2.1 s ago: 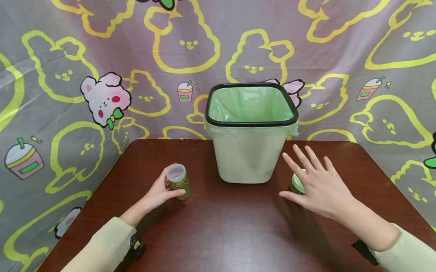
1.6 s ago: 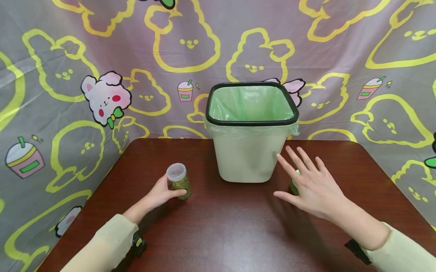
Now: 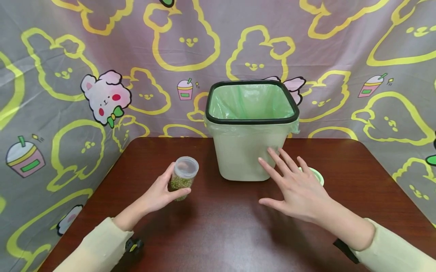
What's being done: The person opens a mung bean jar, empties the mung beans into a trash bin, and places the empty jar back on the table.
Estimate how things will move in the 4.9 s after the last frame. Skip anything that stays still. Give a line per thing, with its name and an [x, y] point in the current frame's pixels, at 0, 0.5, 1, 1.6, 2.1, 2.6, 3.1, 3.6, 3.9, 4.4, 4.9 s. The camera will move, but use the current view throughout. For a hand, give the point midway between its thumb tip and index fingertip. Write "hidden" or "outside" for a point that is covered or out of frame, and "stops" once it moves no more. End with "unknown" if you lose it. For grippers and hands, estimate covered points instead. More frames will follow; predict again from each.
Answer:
clear plastic jar of mung beans: [183, 178] [191, 175] [198, 173] [205, 173] [208, 173] stops
translucent round jar lid: [187, 167] [200, 167] [209, 166] [218, 167] [223, 168] [225, 169] stops
left hand: [188, 177] [197, 178] [203, 176] [210, 176] [213, 176] [215, 177] stops

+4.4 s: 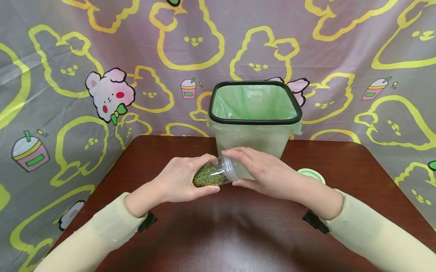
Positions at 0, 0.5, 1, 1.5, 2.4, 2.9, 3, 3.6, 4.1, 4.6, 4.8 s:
right hand: [227, 170] [227, 163] [226, 167] [226, 161] [227, 159] [226, 162] [226, 163] [226, 161] [225, 165] stops

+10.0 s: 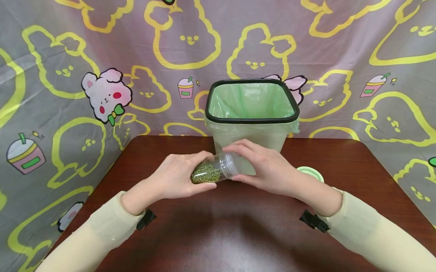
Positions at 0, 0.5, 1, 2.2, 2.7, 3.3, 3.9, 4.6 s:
clear plastic jar of mung beans: [212, 169] [212, 168] [211, 168] [208, 169] [206, 168] [206, 167] [205, 166] [205, 163]
translucent round jar lid: [232, 165] [241, 158] [255, 151] [253, 194] [254, 199] [254, 197] stops
right hand: [227, 166] [236, 160] [250, 154] [252, 197] [253, 203] [248, 195] [250, 165] [277, 108]

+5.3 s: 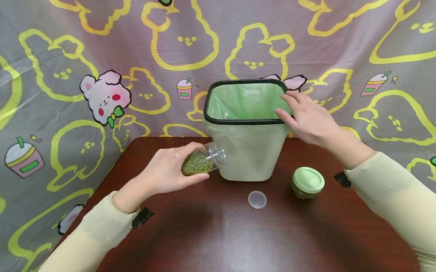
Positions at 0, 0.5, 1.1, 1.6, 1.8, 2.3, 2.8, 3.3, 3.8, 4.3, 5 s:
clear plastic jar of mung beans: [204, 159] [195, 141] [186, 112] [189, 94] [194, 91] [203, 77] [218, 69] [230, 53] [230, 68] stops
left hand: [206, 164] [197, 145] [187, 115] [191, 100] [195, 96] [202, 82] [217, 75] [226, 58] [226, 70] stops

